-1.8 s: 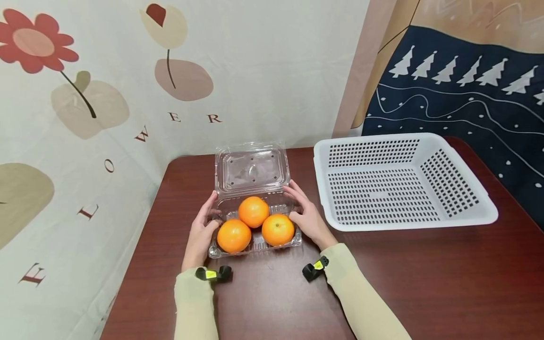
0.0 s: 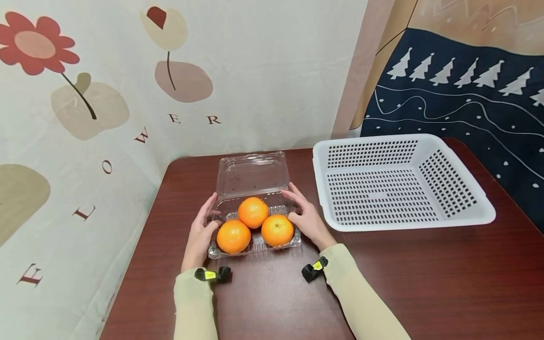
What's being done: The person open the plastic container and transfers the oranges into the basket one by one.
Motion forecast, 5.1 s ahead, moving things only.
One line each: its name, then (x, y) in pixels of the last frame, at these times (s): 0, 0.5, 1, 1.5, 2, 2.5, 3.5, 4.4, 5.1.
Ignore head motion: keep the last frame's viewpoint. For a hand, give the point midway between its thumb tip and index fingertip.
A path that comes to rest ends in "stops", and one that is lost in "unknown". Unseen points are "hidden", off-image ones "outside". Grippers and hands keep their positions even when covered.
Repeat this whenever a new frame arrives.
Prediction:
orange: (277, 230) (277, 230) (277, 230) (277, 230) (277, 230) (277, 230) (273, 230) (267, 232) (265, 229)
right hand: (279, 204) (278, 204) (278, 204) (274, 201) (265, 203) (261, 206) (255, 232) (250, 234) (250, 232)

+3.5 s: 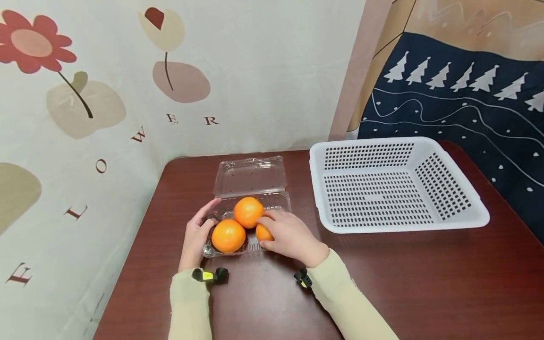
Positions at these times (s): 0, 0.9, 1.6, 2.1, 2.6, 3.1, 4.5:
orange: (269, 231) (263, 233) (261, 230) (261, 228) (263, 225) (263, 223) (264, 217)
right hand: (251, 233) (246, 235) (246, 233) (246, 231) (248, 227) (250, 225) (249, 217)

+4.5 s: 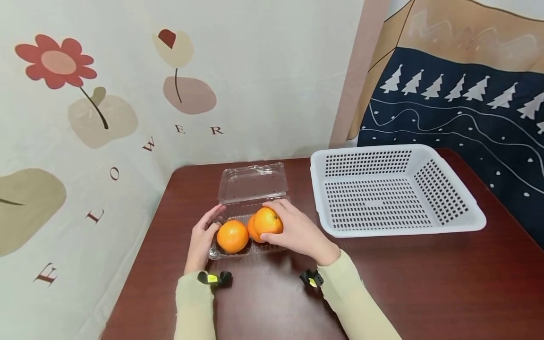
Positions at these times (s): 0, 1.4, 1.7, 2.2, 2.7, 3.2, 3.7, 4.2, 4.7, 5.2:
orange: (268, 221) (277, 211) (278, 209) (280, 209) (284, 208) (291, 212) (295, 211) (293, 212) (295, 205) (300, 198)
right hand: (253, 222) (264, 210) (264, 211) (266, 211) (271, 210) (277, 214) (281, 215) (279, 215) (283, 209) (289, 201)

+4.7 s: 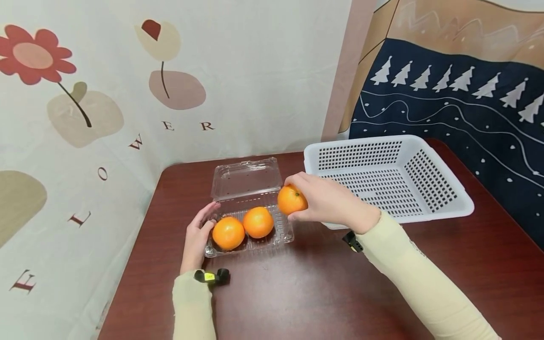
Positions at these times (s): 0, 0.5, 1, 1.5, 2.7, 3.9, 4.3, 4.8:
orange: (292, 200) (297, 193) (302, 187) (308, 181) (327, 167) (345, 170) (356, 175) (357, 173)
right hand: (280, 205) (286, 196) (292, 192) (298, 186) (316, 171) (332, 172) (343, 178) (344, 177)

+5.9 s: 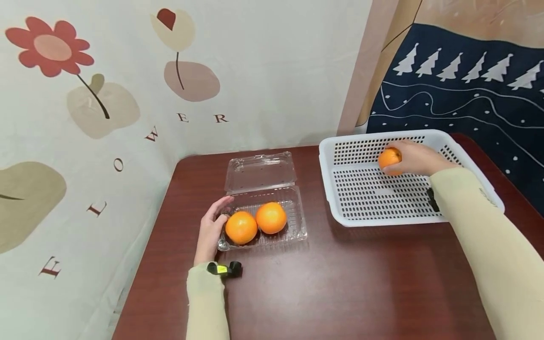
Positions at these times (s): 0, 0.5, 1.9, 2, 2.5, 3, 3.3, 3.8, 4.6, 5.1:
right hand: (379, 158) (376, 158) (377, 158) (377, 158) (376, 160) (376, 163) (377, 163) (378, 157) (375, 144) (370, 144)

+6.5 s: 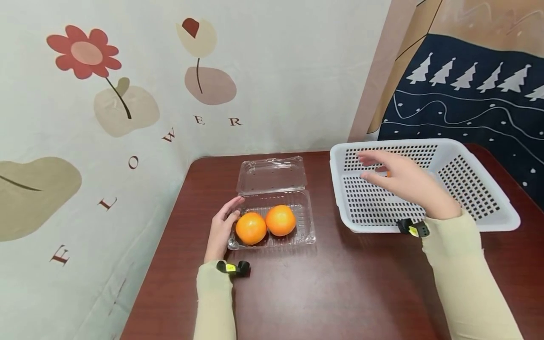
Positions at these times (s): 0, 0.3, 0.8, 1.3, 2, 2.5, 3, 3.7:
right hand: (353, 167) (343, 172) (335, 175) (334, 171) (302, 184) (287, 193) (277, 204) (271, 210)

